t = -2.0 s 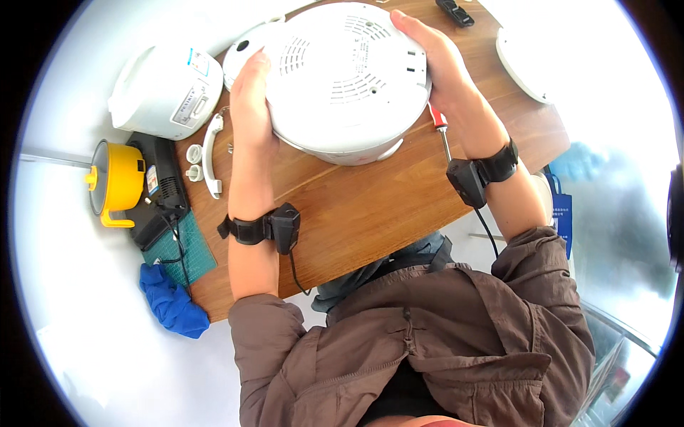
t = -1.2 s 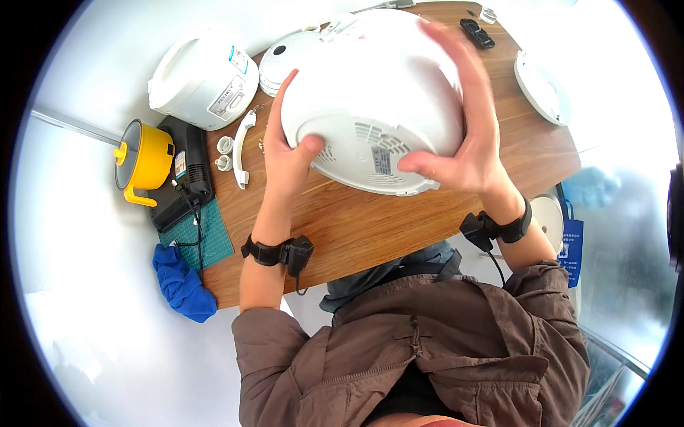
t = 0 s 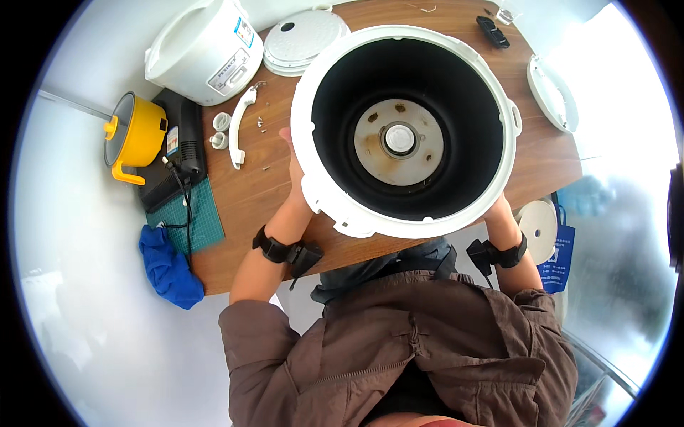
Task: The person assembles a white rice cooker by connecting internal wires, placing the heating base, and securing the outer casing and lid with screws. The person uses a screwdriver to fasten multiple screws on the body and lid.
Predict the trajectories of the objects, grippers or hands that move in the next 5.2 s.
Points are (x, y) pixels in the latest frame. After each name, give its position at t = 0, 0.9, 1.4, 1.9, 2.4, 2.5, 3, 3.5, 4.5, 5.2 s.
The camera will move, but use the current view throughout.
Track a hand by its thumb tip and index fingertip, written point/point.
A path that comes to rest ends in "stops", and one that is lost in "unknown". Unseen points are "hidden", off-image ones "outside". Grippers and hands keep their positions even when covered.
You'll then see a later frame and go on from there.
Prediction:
white rice cooker body: (404, 132) (408, 109) (414, 100) (424, 97) (422, 97) (423, 99) (423, 100) (425, 98) (426, 98) (422, 92)
left hand: (283, 130)/(332, 112) (303, 123)/(329, 99) (333, 118)/(333, 88) (341, 116)/(348, 108) (341, 123)/(347, 114) (341, 125)/(346, 114) (346, 123)/(350, 112) (350, 123)/(355, 111) (353, 121)/(356, 115) (344, 124)/(349, 112)
right hand: (446, 228)/(487, 122) (462, 154)/(483, 111) (523, 126)/(503, 100) (526, 84)/(493, 73) (517, 85)/(479, 70) (516, 85)/(477, 71) (522, 86)/(482, 71) (530, 90)/(490, 72) (530, 84)/(495, 71) (520, 84)/(479, 69)

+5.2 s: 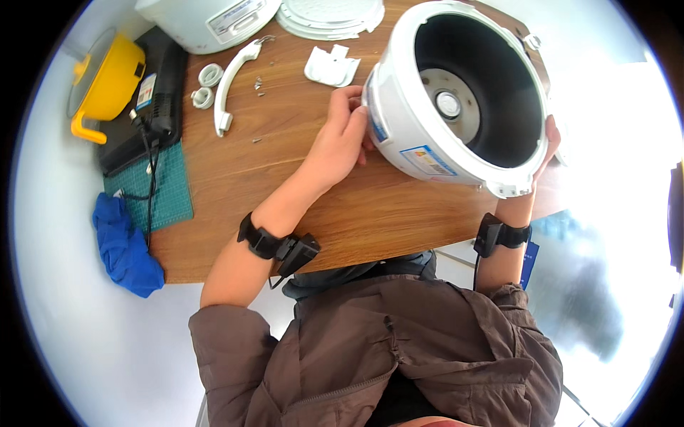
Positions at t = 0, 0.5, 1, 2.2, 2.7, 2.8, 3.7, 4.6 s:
white rice cooker body: (456, 96) (463, 98) (454, 98) (451, 101) (451, 103) (451, 103) (446, 108) (446, 110)
right hand: (550, 118)/(513, 90) (548, 111)/(550, 75) (501, 118)/(465, 110) (496, 116)/(466, 113) (495, 116)/(466, 114) (495, 117)/(467, 115) (506, 123)/(471, 113) (507, 107)/(476, 97)

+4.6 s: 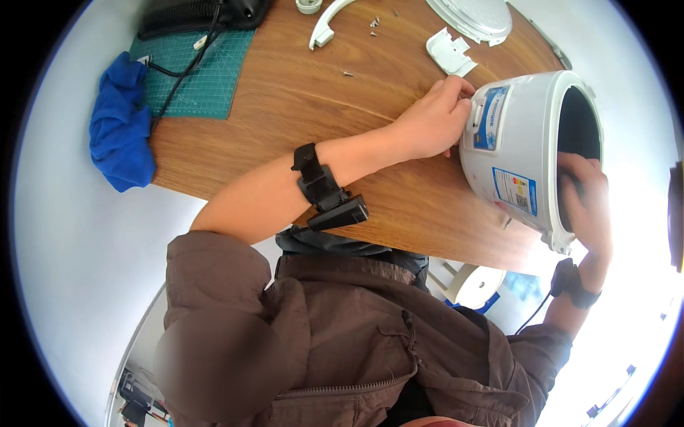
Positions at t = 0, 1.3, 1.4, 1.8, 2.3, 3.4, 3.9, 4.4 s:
white rice cooker body: (531, 155) (565, 159) (562, 157) (565, 146) (566, 146) (592, 158) stops
white plastic hinge cover: (450, 52) (450, 52) (450, 52) (453, 60) (452, 62) (579, 187) (497, 171) (497, 155)
left hand: (466, 101)/(471, 99) (426, 70)/(445, 65) (424, 70)/(438, 66) (435, 73)/(442, 66) (444, 72)/(440, 63) (569, 159)/(563, 161) (471, 151)/(515, 151) (473, 130)/(510, 134)
right hand: (572, 181)/(554, 159) (507, 213)/(579, 216) (507, 212)/(571, 214) (534, 194)/(581, 181) (536, 194)/(576, 182) (560, 225)/(596, 206) (497, 207)/(517, 201) (500, 185)/(524, 186)

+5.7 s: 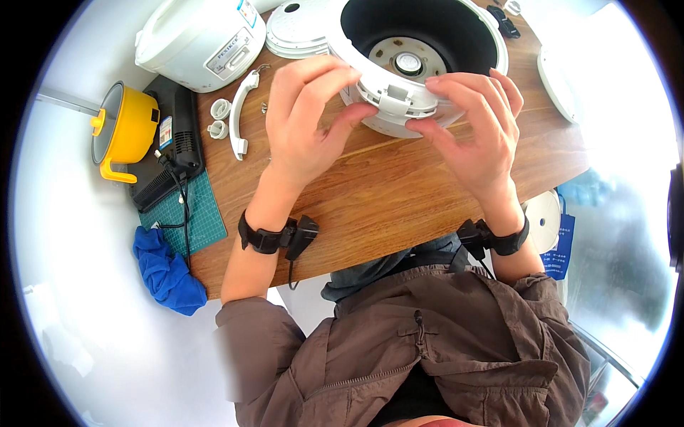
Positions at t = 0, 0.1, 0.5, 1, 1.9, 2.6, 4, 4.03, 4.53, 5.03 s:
white rice cooker body: (417, 60) (417, 60) (415, 63) (407, 62) (413, 41) (419, 51) (422, 46) stops
white plastic hinge cover: (395, 99) (395, 98) (399, 94) (403, 88) (429, 68) (421, 66) stops
red and white striped screwdriver: (482, 121) (482, 121) (482, 121) (482, 121) (482, 121) (482, 121) (545, 134) (550, 137) (477, 114) (463, 111)
small silver screw: (270, 160) (270, 160) (270, 160) (270, 160) hidden (342, 143) (420, 130) (420, 124) (359, 73) (362, 72)
left hand: (366, 103)/(362, 68) (368, 100)/(373, 52) (370, 104)/(383, 65) (365, 90)/(391, 49) (277, 159)/(271, 151) (351, 130)/(351, 123) (409, 120)/(413, 122) (406, 114)/(411, 115) (336, 77)/(354, 61) (341, 74)/(355, 62)
right hand: (415, 119)/(432, 87) (416, 118)/(430, 83) (420, 116)/(430, 86) (426, 111)/(432, 75) (444, 83)/(446, 57) (437, 83)/(440, 36) (573, 117)/(569, 95) (578, 125)/(575, 100) (519, 152)/(531, 121) (504, 149)/(521, 121)

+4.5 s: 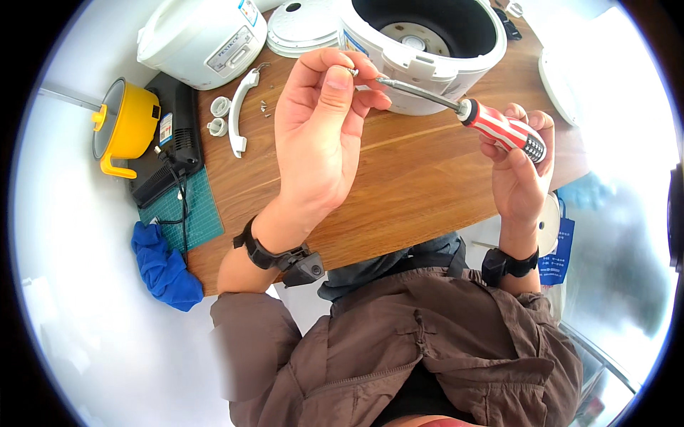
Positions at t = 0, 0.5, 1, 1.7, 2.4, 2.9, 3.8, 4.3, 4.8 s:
white rice cooker body: (421, 47) (421, 47) (421, 47) (421, 47) (428, 41) (431, 33) (430, 35) (425, 39) (424, 41)
white plastic hinge cover: (420, 66) (420, 66) (420, 66) (420, 66) (449, 71) (473, 68) (475, 68) (477, 67) (483, 64)
red and white striped screwdriver: (476, 115) (462, 112) (447, 143) (437, 169) (475, 167) (489, 156) (495, 151) (523, 149) (532, 142)
small silver screw: (353, 72) (356, 71) (381, 80) (444, 100) (481, 100) (481, 83) (482, 80) (495, 83) (495, 78)
left hand: (333, 76)/(352, 61) (338, 73)/(352, 62) (368, 82)/(374, 71) (433, 117)/(440, 100) (426, 79)/(451, 52) (466, 81)/(473, 50) (472, 82)/(475, 52) (474, 80)/(475, 55) (479, 77)/(476, 55)
right hand: (517, 153)/(530, 123) (502, 150)/(520, 123) (464, 190)/(463, 147) (427, 202)/(423, 170) (461, 196)/(464, 169) (484, 185)/(491, 165) (487, 183)/(497, 161) (526, 182)/(553, 170) (551, 180)/(565, 168)

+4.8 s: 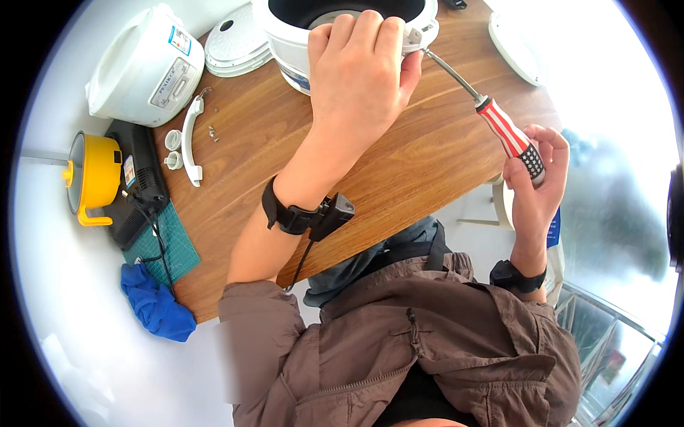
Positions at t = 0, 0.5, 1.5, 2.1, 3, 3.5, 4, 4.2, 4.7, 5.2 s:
white rice cooker body: (345, 30) (340, 30) (335, 29) (335, 29) (334, 27) (331, 26) (329, 25) stops
white plastic hinge cover: (410, 38) (409, 35) (405, 32) (406, 32) (405, 31) (400, 30) (398, 27) (394, 27) stops
red and white striped screwdriver: (489, 110) (486, 106) (484, 98) (484, 99) (480, 100) (471, 98) (472, 94) (465, 95) stops
left hand: (412, 53)/(400, 30) (409, 51)/(397, 36) (405, 49)/(395, 24) (405, 50)/(395, 25) (403, 50)/(391, 22) (400, 48)/(388, 20) stops
right hand: (517, 147)/(531, 131) (522, 145)/(530, 128) (520, 133)/(529, 115) (522, 125)/(517, 113) (486, 138)/(515, 104) (493, 126)/(481, 106) (490, 123)/(482, 97) (501, 106)/(471, 99) (495, 109)/(468, 100) (475, 118)/(468, 94)

